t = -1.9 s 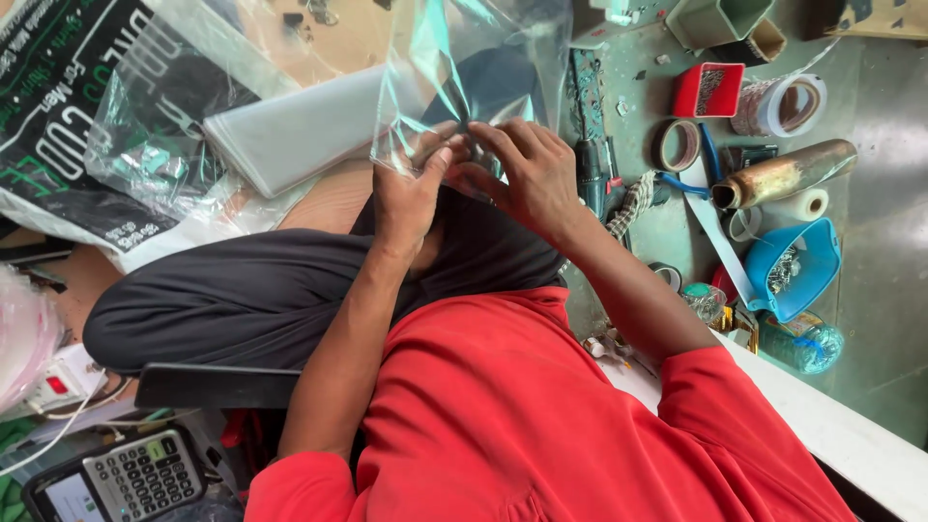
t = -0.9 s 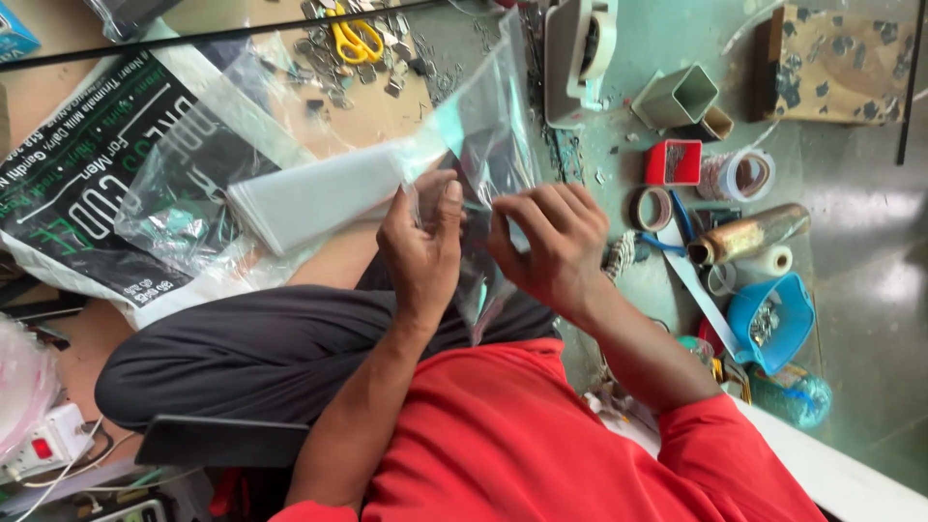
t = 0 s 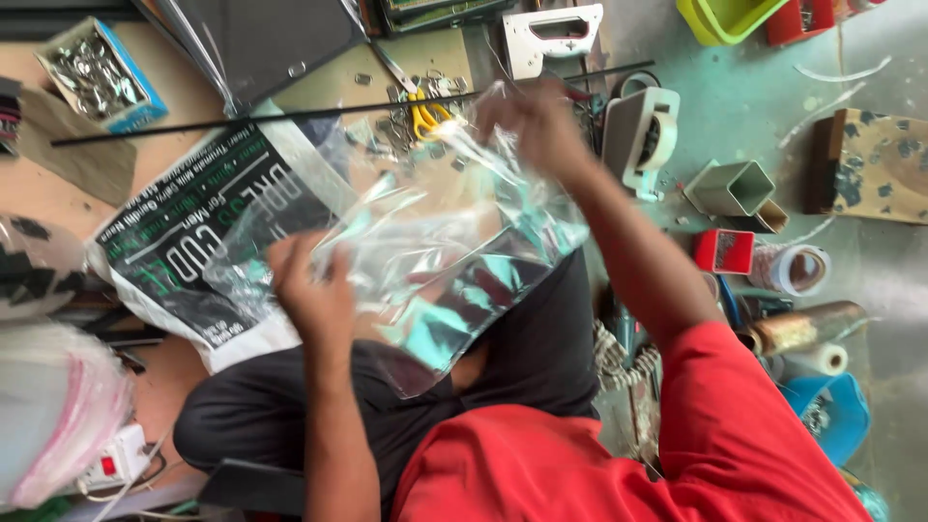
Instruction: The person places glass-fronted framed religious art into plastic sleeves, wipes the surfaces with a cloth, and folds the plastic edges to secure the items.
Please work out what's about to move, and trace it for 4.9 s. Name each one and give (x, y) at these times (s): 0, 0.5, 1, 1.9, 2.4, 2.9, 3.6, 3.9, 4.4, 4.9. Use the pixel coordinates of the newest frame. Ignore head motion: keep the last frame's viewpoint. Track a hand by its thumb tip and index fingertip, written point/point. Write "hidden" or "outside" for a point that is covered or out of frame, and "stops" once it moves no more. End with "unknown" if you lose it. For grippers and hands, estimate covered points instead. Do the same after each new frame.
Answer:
clear plastic sleeve: (442, 261) (281, 133) (253, 184) (534, 190) (596, 236) (570, 206) (603, 225) (599, 201) (746, 256) (776, 277)
framed Hanuman picture: hidden outside (477, 49) (582, 408) stops
left hand: (340, 255)/(327, 239) (168, 247)/(165, 256) (150, 276)/(137, 279) (474, 227)/(489, 215) (591, 260)/(621, 246) (465, 216)/(462, 214) (510, 221)/(445, 219) (495, 212)/(437, 209) (641, 273)/(645, 271) (697, 329)/(684, 316)
right hand: (503, 133)/(490, 123) outside unknown

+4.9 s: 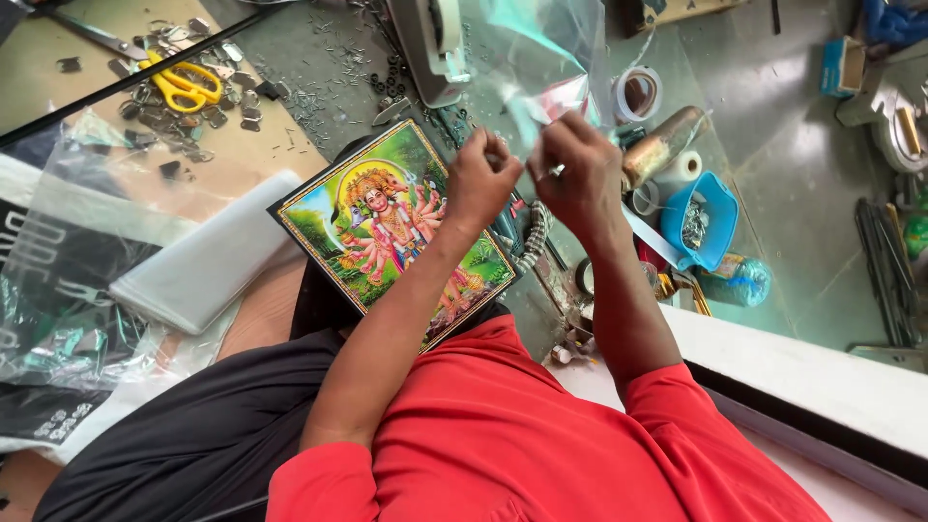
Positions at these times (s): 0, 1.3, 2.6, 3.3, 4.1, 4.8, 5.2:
clear plastic sleeve: (544, 58) (454, 42) (357, 92) (323, 66) (312, 109) (313, 134) (331, 143)
framed Hanuman picture: (394, 235) (394, 235) (394, 235) (394, 235) (373, 239) (354, 247) (365, 248)
left hand: (516, 152)/(502, 146) (366, 72)/(346, 59) (242, 299)/(221, 278) (285, 138)/(267, 137) (253, 196)/(246, 199) (256, 220)/(253, 232) (288, 240)/(280, 245)
right hand: (536, 150)/(552, 153) (500, 186)/(445, 158) (539, 245)/(503, 206) (412, 99)/(399, 93) (408, 142)/(407, 131) (423, 141)/(417, 133) (445, 158)/(441, 150)

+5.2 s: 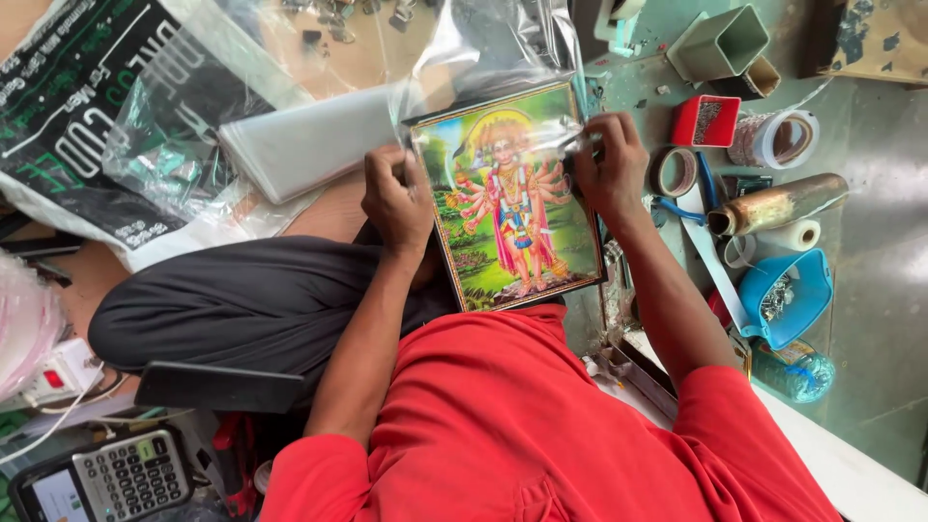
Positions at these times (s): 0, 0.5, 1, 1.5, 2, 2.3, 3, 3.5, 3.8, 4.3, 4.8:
clear plastic sleeve: (490, 80) (492, 137) outside outside outside outside (488, 6) (486, 8) outside (500, 18) (506, 32)
framed Hanuman picture: (506, 196) (508, 181) (445, 21) outside outside (511, 11) (508, 73) (485, 22) outside (490, 41) (505, 41)
left hand: (409, 156)/(401, 158) (441, 231)/(429, 229) (344, 87)/(334, 102) (432, 165)/(414, 173) (474, 196)/(476, 192) (525, 138)/(520, 92) (555, 220)/(563, 207) (396, 142)/(409, 141) (410, 157)/(417, 166) (472, 175)/(403, 120) (404, 149)/(399, 136)
right hand: (587, 140)/(589, 131) (595, 202)/(602, 198) (583, 145)/(589, 118) (506, 128)/(512, 97) (491, 121)/(501, 115) (470, 133)/(467, 121) (503, 127)/(515, 109) (539, 82)/(538, 83) (552, 91)/(542, 75) (546, 92)/(527, 62) (531, 105)/(519, 96)

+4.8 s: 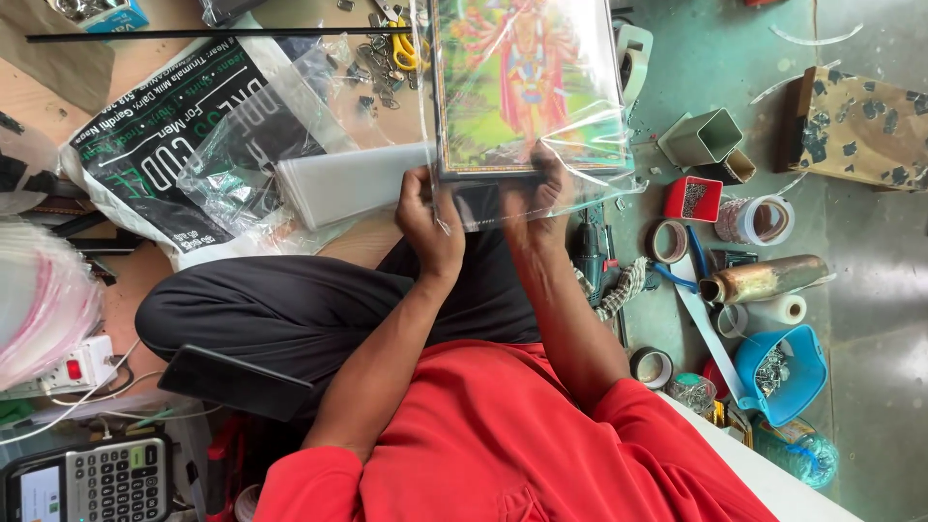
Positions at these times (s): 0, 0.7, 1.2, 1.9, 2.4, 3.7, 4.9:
clear plastic sleeve: (526, 94) (539, 73) (519, 58) (484, 90) (521, 75) (554, 73) (506, 112)
framed Hanuman picture: (525, 75) (535, 75) (519, 58) (477, 84) (514, 69) (542, 57) (502, 109)
left hand: (441, 178)/(438, 169) (561, 163)/(563, 123) (488, 90)/(493, 81) (480, 112)/(474, 106) (353, 30)/(297, 7) (447, 137)/(452, 137) (474, 49)/(453, 83)
right hand: (545, 150)/(536, 143) (507, 163)/(524, 146) (492, 127)/(516, 86) (482, 140)/(490, 100) (566, 133)/(567, 118) (620, 155)/(618, 139) (545, 139)/(503, 118)

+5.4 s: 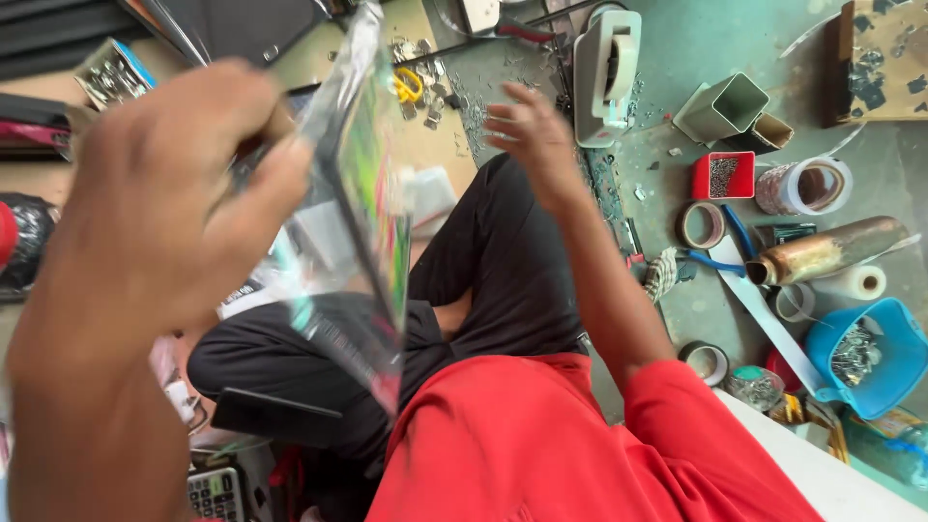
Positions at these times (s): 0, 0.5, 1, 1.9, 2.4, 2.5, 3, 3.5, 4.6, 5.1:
clear plastic sleeve: (355, 210) (356, 208) (397, 209) (513, 160) (526, 168) (521, 170) (533, 165) (547, 161) (526, 213) (523, 204)
framed Hanuman picture: (370, 203) (359, 213) (397, 209) (513, 166) (526, 172) (521, 173) (533, 169) (545, 165) (526, 215) (523, 204)
left hand: (291, 143)/(260, 145) (161, 221)/(162, 232) (209, 161)/(210, 171) (326, 135)/(325, 140) (382, 164)/(373, 146) (375, 151)/(369, 144) (389, 137)/(373, 142) (410, 135)/(394, 131) (395, 217)/(391, 221) (338, 179)/(330, 169)
right hand: (523, 115)/(510, 86) (492, 139)/(484, 127) (623, 161)/(568, 142) (662, 150)/(651, 136) (673, 161)/(663, 153) (686, 158)/(675, 158) (722, 149)/(692, 149) (737, 153)/(703, 152) (551, 239)/(548, 237) (549, 217)/(555, 199)

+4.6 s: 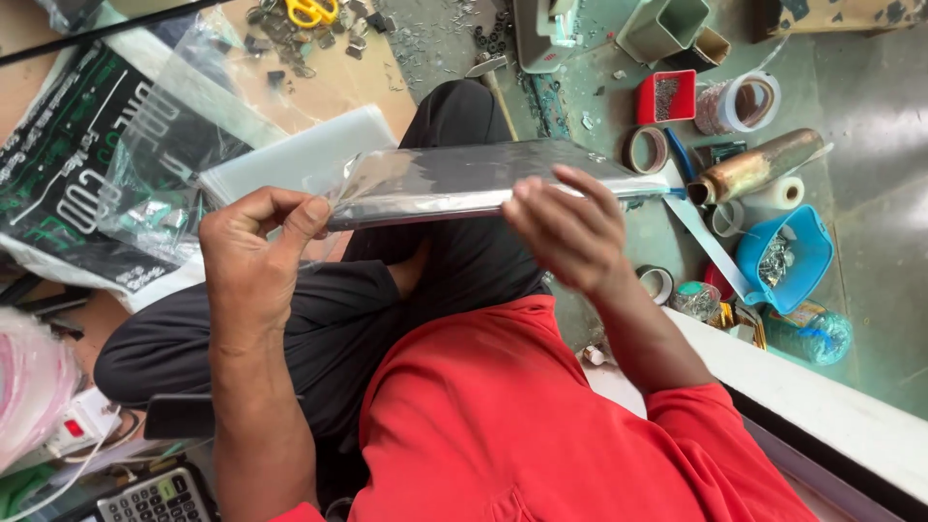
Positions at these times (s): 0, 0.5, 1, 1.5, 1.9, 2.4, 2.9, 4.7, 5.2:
clear plastic sleeve: (486, 181) (480, 170) (474, 168) (413, 177) (380, 150) (376, 140) (390, 146) (342, 139) hidden
framed Hanuman picture: (486, 184) (480, 170) (474, 171) (413, 180) (380, 150) (376, 140) (390, 146) (342, 139) hidden
left hand: (328, 200)/(323, 204) (244, 160)/(230, 147) (351, 198)/(340, 189) (232, 152)/(233, 155) (213, 49)/(222, 57) (228, 7)/(245, 21) outside outside unknown
right hand: (516, 208)/(514, 210) (511, 182)/(517, 164) (525, 176)/(540, 154) (568, 247)/(568, 213) (574, 30)/(573, 22) (572, 57)/(571, 59) (486, 38)/(476, 57) (572, 35)/(578, 31) (583, 56)/(582, 57)

